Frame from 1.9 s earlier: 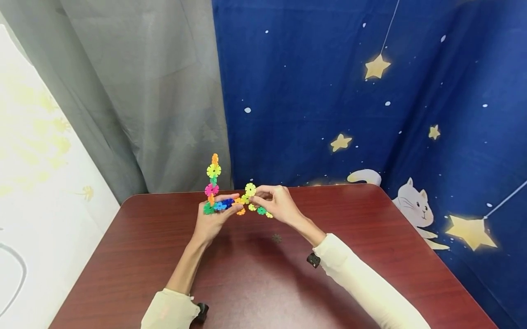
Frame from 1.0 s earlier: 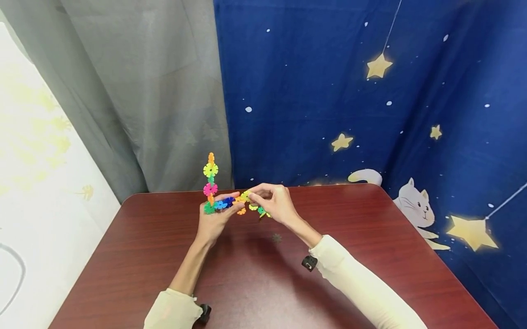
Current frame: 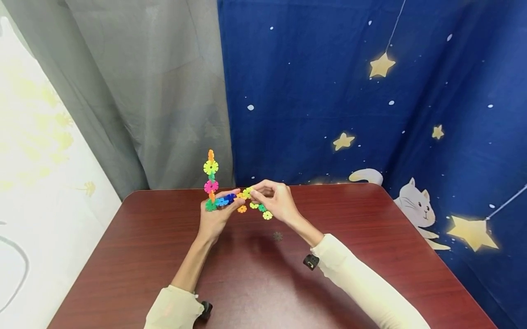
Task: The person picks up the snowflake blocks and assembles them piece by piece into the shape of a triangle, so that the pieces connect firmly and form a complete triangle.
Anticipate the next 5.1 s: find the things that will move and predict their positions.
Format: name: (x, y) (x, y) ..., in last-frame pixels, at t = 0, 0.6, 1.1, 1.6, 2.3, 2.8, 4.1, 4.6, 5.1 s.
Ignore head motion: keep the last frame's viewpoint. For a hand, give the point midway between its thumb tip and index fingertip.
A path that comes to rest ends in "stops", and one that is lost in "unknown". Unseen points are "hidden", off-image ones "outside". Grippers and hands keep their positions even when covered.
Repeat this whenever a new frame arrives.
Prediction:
yellow snowflake block: (268, 215) (268, 215) (268, 215) (268, 215) (268, 215) (268, 216) (252, 188) (247, 192) (247, 193)
right hand: (245, 193) (247, 193) (247, 196) (242, 198) (261, 206) (262, 216) (245, 186) (240, 188) (239, 190)

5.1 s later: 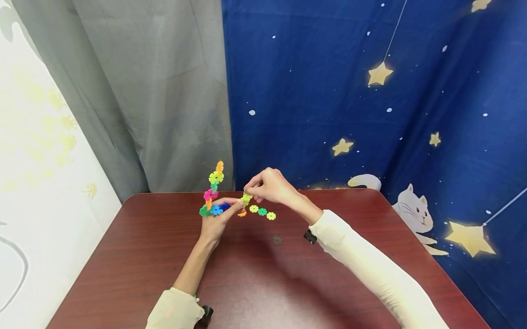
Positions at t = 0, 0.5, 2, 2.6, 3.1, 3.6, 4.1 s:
yellow snowflake block: (248, 195) (246, 196) (236, 190) (236, 191) (241, 194) stops
brown snowflake block: (278, 240) (278, 240) (278, 240) (277, 240) (273, 210) (263, 191) (251, 184)
right hand: (240, 192) (237, 194) (268, 228) (273, 241) (267, 209) (257, 188) (245, 181)

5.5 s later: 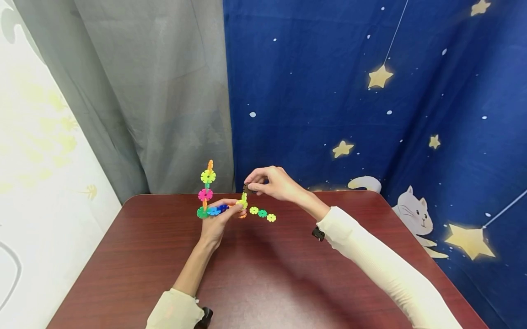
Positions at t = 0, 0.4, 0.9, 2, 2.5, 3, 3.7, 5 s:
right hand: (242, 187) (241, 187) (241, 188) (239, 192) (241, 190) (241, 188) (263, 204) (266, 210)

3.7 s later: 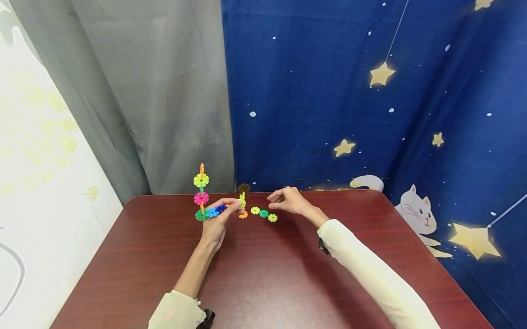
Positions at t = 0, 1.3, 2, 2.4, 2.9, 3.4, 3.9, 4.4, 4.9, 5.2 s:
yellow snowflake block: (273, 218) (274, 211) (270, 193) (264, 185) (257, 181) (253, 183) (253, 185) (251, 187) (244, 183) (241, 182)
right hand: (264, 204) (267, 210) (260, 191) (255, 183) (249, 178) (245, 180) (244, 182) (240, 185) (238, 169) (253, 184)

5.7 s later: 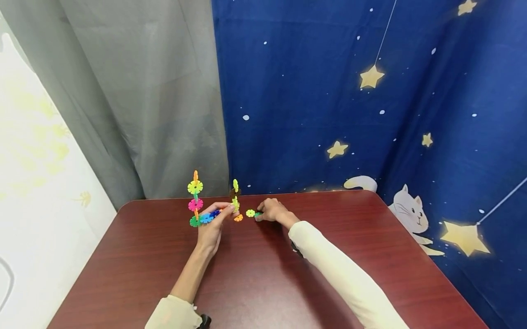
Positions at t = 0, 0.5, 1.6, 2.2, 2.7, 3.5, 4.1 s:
green snowflake block: (259, 216) (259, 217) (258, 195) (247, 179) (240, 172) (237, 177) (242, 181)
right hand: (252, 214) (253, 218) (251, 194) (241, 177) (234, 169) (230, 175) (233, 178)

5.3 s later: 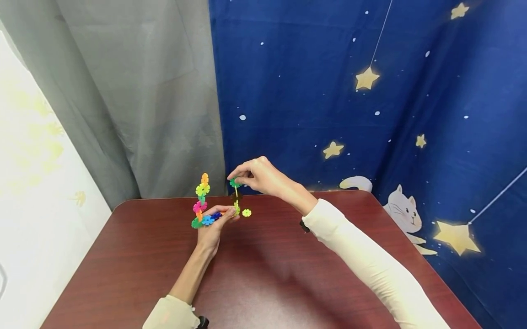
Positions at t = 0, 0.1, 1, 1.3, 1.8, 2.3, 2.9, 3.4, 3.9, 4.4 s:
green snowflake block: (236, 183) (238, 183) (230, 180) (229, 179) (226, 177) (228, 177) (228, 177) (230, 178) stops
yellow snowflake block: (246, 213) (246, 213) (246, 213) (246, 213) (246, 213) (246, 213) (246, 213) (246, 214) (247, 206) (246, 180)
right hand: (227, 180) (228, 180) (223, 178) (221, 175) (239, 182) (245, 201) (243, 212) (242, 215) (243, 205) (240, 178)

